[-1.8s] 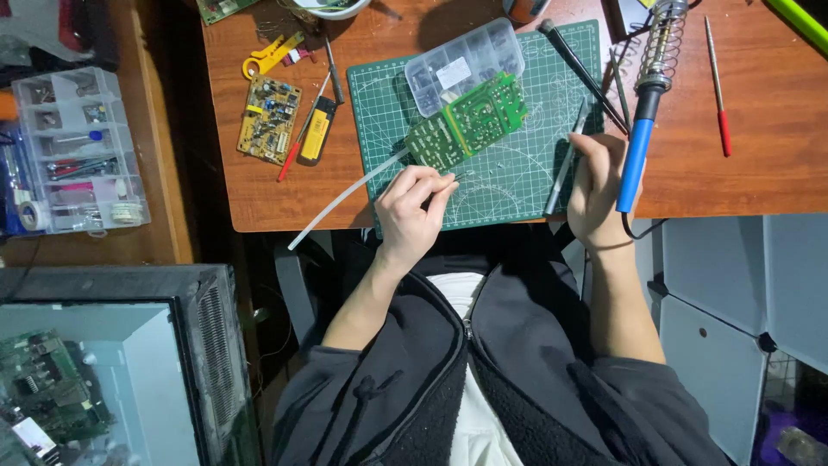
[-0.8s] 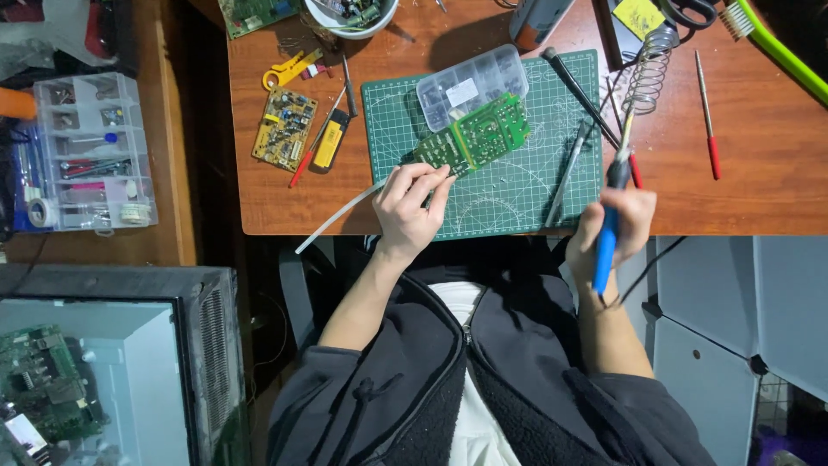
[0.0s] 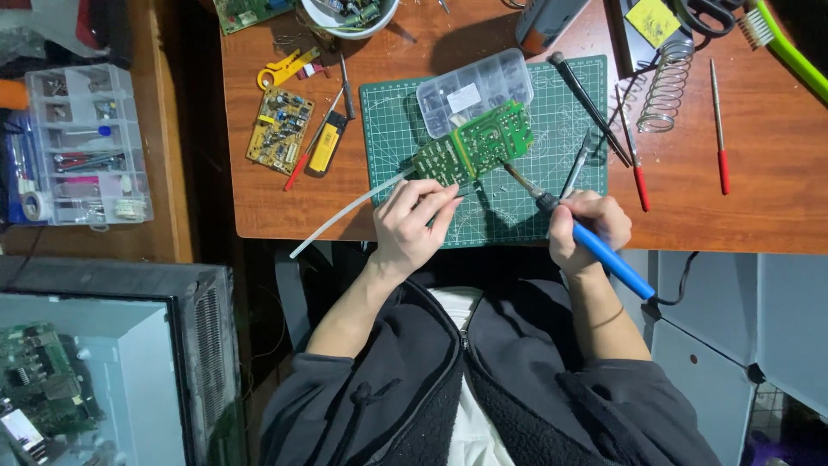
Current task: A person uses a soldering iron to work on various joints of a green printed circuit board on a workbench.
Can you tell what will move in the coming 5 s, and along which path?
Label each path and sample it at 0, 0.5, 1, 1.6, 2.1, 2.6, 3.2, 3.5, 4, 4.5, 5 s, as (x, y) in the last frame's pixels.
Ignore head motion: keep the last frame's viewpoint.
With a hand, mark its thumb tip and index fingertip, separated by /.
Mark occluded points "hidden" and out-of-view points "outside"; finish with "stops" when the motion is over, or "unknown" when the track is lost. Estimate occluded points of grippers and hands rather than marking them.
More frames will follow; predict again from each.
blue-handled soldering iron: (573, 227) (575, 214) (574, 231) (574, 222) (569, 225) (557, 226) (559, 229) (555, 225) (562, 224) (568, 227) (568, 232)
black curved tweezers: (461, 192) (448, 197) (446, 194) (442, 195) (446, 208) (444, 203) (444, 201) (444, 201) (439, 203) (452, 194) (440, 206)
left hand: (454, 195)/(456, 189) (456, 188)/(453, 171) (467, 187)/(450, 147) (454, 192)/(450, 150) (461, 196)/(454, 164) (458, 186)/(438, 141) (456, 186)/(435, 139) (456, 185)/(437, 137) (458, 188)/(444, 149) (470, 188)/(455, 138) (467, 193)/(451, 152)
right hand: (558, 204)/(564, 203) (569, 193)/(570, 195) (565, 206)/(568, 210) (567, 205)/(567, 207) (554, 203)/(563, 208) (539, 203)/(547, 208) (539, 203)/(548, 210) (538, 200)/(546, 210) (547, 198)/(554, 207) (551, 203)/(556, 210) (553, 208)/(558, 214)

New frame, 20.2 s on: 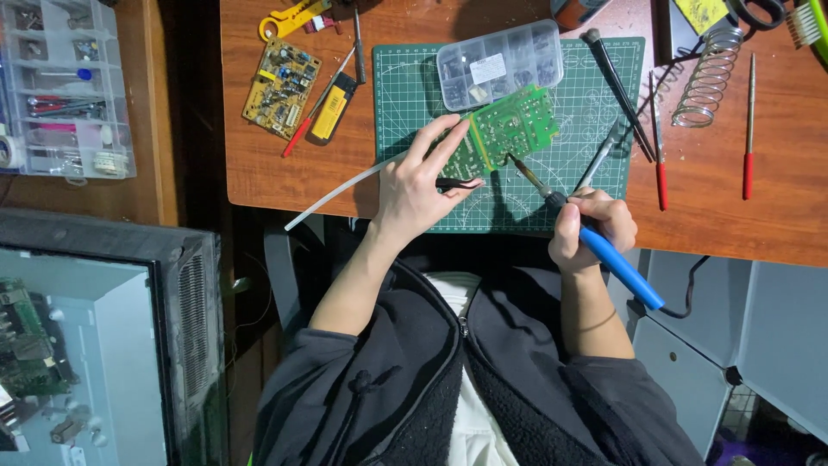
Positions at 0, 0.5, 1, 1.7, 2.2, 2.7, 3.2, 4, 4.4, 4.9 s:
left hand: (481, 180)/(469, 126) (481, 180)/(470, 126) (481, 180)/(471, 127) (480, 179)/(472, 127) (479, 182)/(473, 132) (479, 178)/(477, 135) (481, 177)/(476, 136) (479, 178)/(480, 137) stops

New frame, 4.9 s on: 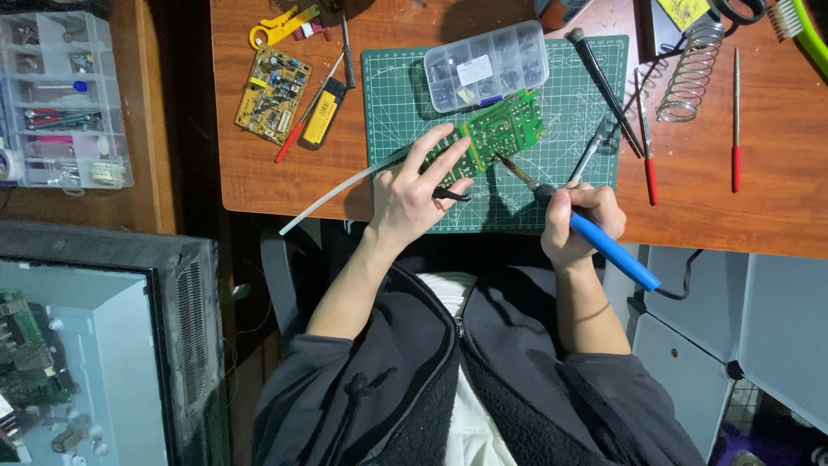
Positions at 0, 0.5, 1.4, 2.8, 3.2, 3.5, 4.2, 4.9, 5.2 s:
right hand: (563, 190)/(563, 200) (568, 190)/(567, 201) (578, 194)/(576, 205) (551, 193)/(554, 196) (553, 199)/(556, 204) (546, 198)/(550, 205) (555, 201)/(557, 208) (556, 200)/(558, 205) (563, 203)/(563, 209)

